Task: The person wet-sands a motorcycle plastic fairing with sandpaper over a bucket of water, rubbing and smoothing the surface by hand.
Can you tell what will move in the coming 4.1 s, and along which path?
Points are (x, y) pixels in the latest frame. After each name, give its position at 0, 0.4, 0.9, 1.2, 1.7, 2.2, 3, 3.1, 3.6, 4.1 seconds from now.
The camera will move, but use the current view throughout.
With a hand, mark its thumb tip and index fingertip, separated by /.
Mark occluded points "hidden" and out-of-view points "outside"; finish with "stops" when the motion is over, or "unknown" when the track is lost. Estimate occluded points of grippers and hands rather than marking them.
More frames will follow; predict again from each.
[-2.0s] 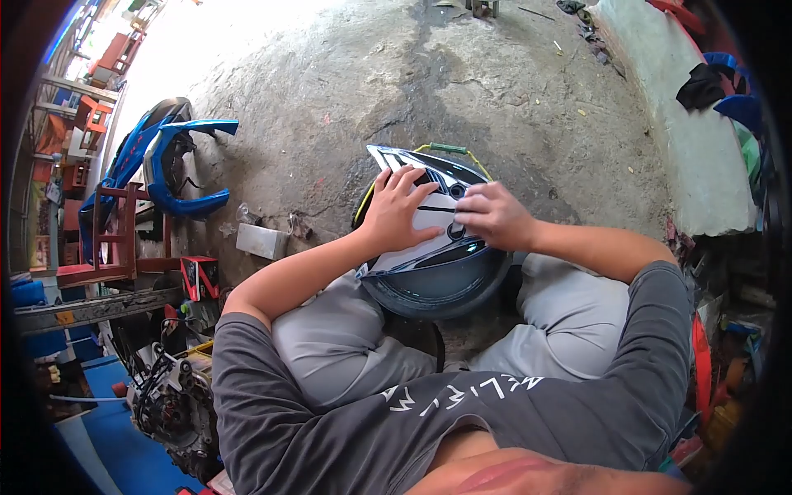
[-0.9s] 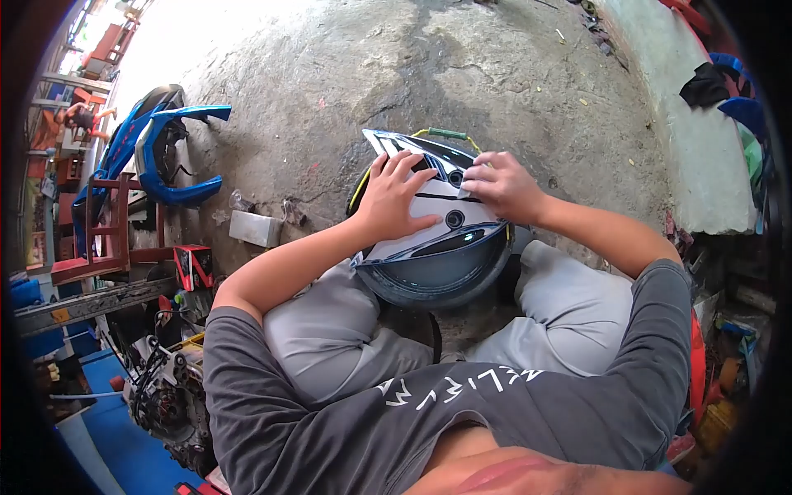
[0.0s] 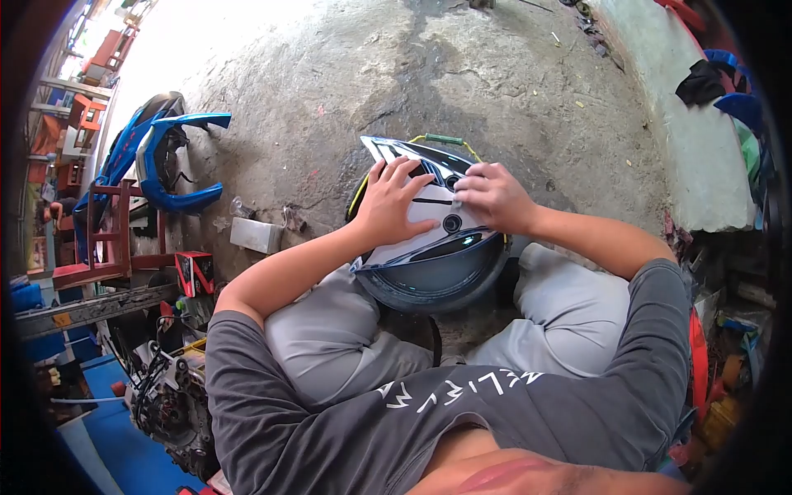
small piece of sandpaper: (457, 203) (455, 201) (455, 203) (459, 202) (451, 222) (458, 201) (454, 211) (458, 204) (458, 204) (452, 218)

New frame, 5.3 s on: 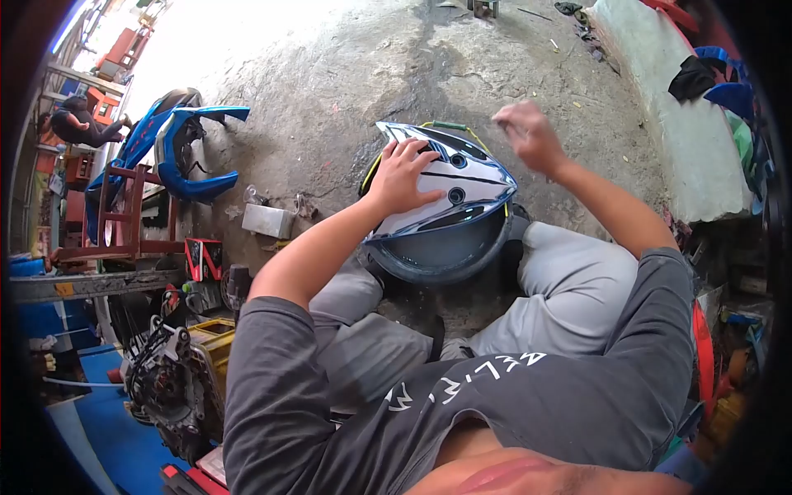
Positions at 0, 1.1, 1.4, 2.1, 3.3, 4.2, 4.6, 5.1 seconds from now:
white, black and blue motorcycle fairing: (441, 179) (436, 191) (431, 198) (430, 190) (431, 191) (426, 197) (434, 195) (433, 194)
small piece of sandpaper: (497, 120) (543, 144) (488, 173) (463, 170) (460, 181) (438, 173) (456, 168) (454, 173)
left hand: (441, 194)/(436, 154) (444, 204)/(418, 170) (443, 209)/(418, 185) (435, 206)/(414, 185) (424, 207)/(410, 185) (429, 209)/(424, 192) stops
right hand: (503, 125)/(496, 120) (553, 154)/(545, 142) (487, 182)/(486, 173) (460, 180)/(455, 170) (456, 191)/(457, 176) (448, 185)/(442, 169) (461, 178)/(460, 161) (451, 191)/(455, 169)

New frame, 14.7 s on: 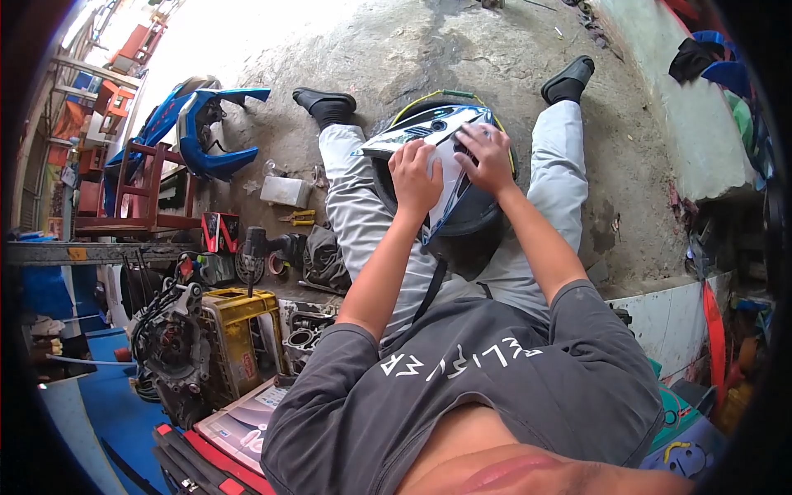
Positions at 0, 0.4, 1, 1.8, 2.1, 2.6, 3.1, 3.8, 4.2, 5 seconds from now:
right hand: (455, 154)/(460, 133) (456, 155)/(460, 133) (458, 151)/(463, 131) (464, 139)/(472, 122) (461, 141)/(469, 124) (462, 141)/(473, 125) (460, 146)/(467, 130) (455, 156)/(458, 137) (457, 149)/(464, 131) (453, 164)/(456, 142)

